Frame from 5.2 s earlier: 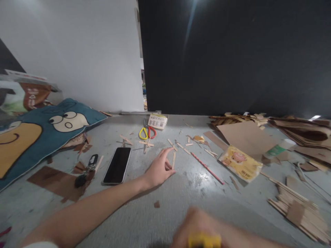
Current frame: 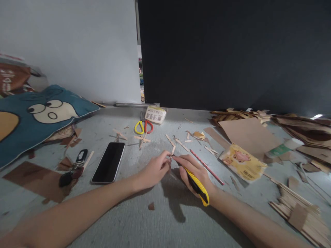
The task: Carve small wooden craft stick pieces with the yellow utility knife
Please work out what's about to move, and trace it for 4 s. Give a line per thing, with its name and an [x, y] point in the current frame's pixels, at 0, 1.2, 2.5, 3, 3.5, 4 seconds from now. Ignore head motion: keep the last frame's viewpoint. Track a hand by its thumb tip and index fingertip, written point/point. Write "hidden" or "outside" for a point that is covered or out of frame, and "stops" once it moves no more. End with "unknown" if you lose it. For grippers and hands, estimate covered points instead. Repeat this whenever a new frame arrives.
yellow utility knife: [195, 183] [201, 163] hidden hidden hidden [186, 173]
small wooden craft stick: [172, 154] [172, 150] [171, 149] [170, 150] [166, 149] [166, 147]
left hand: [171, 161]/[175, 161] [172, 157]/[174, 159] [170, 157]/[171, 158] [172, 156]/[171, 159] [170, 153]/[167, 155] [170, 152]/[168, 152]
right hand: [181, 166]/[171, 159] [188, 152]/[178, 152] unknown

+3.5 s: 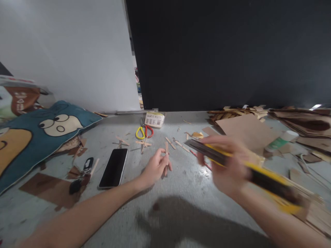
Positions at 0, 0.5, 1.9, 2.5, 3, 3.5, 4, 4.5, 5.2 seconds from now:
yellow utility knife: hidden [186, 172] [187, 166] [185, 170] [184, 167] [183, 168] [179, 168] [177, 167] [195, 167]
small wooden craft stick: [167, 151] [166, 149] [167, 152] [170, 156] [171, 156] [170, 155] [171, 156] [171, 159] [161, 146]
left hand: [170, 154]/[168, 157] [170, 153]/[169, 154] [169, 158]/[167, 158] [169, 166]/[168, 166] [170, 165]/[168, 167] [170, 163]/[168, 165] [171, 165]/[168, 166] [171, 168]/[171, 167] [164, 148]/[162, 153]

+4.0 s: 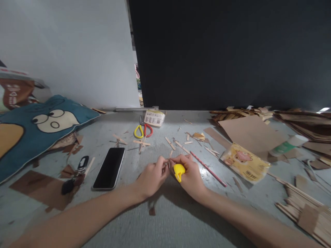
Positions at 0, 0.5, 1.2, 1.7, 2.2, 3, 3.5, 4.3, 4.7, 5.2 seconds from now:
yellow utility knife: [178, 170] [176, 169] [196, 171] [189, 173] [192, 176] [188, 174] [189, 175] [188, 172] [188, 177] [185, 177]
small wooden craft stick: [170, 157] [170, 161] [160, 146] [167, 150] [167, 151] [167, 150] [166, 151] [166, 149] [165, 150] [165, 152]
left hand: [170, 167]/[167, 168] [170, 170]/[170, 169] [163, 149]/[161, 154] [168, 156]/[168, 157] [168, 158]/[170, 155] [171, 158]/[172, 155] [171, 158]/[172, 152] [166, 153]/[168, 159] [165, 155]/[168, 158] [166, 159]/[167, 157]
right hand: [170, 164]/[169, 167] [175, 169]/[174, 170] [186, 163]/[174, 152] [176, 163]/[173, 155] [179, 166]/[175, 158] [176, 162]/[172, 157] [175, 163]/[172, 158] [173, 162]/[172, 156] [174, 164]/[171, 158] [172, 165]/[170, 159]

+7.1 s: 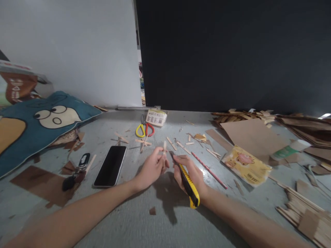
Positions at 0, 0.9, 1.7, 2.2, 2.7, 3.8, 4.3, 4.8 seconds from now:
yellow utility knife: [187, 182] [184, 178] [186, 175] [184, 176] [183, 177] [196, 171] [198, 158] [195, 159]
small wooden craft stick: [164, 149] [167, 150] [169, 149] [167, 148] [167, 148] [168, 149] [166, 154] [173, 159]
left hand: [170, 153]/[167, 154] [170, 156]/[169, 156] [169, 151]/[167, 160] [165, 152]/[164, 161] [165, 153]/[164, 161] [167, 151]/[167, 158] stops
right hand: [175, 167]/[170, 160] [173, 165]/[169, 158] [171, 163]/[174, 160] [170, 164]/[168, 161] [169, 165]/[168, 162] [177, 158]/[174, 158] [181, 153]/[179, 150] [179, 153]/[178, 150]

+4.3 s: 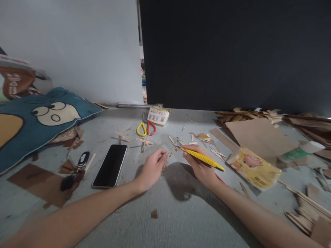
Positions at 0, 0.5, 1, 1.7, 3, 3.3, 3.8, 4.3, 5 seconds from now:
yellow utility knife: [202, 158] [199, 160] [194, 174] [197, 176] [195, 182] [197, 181] [194, 180] [194, 181] [198, 179]
small wooden craft stick: [169, 154] [175, 159] [171, 166] [169, 166] [171, 170] stops
right hand: [184, 153]/[182, 150] [182, 153]/[181, 150] [179, 164]/[171, 161] [179, 165]/[172, 166] [180, 167]/[172, 168] [180, 167]/[172, 170] [178, 167]/[170, 169] [177, 168]/[170, 172] [180, 165]/[174, 169]

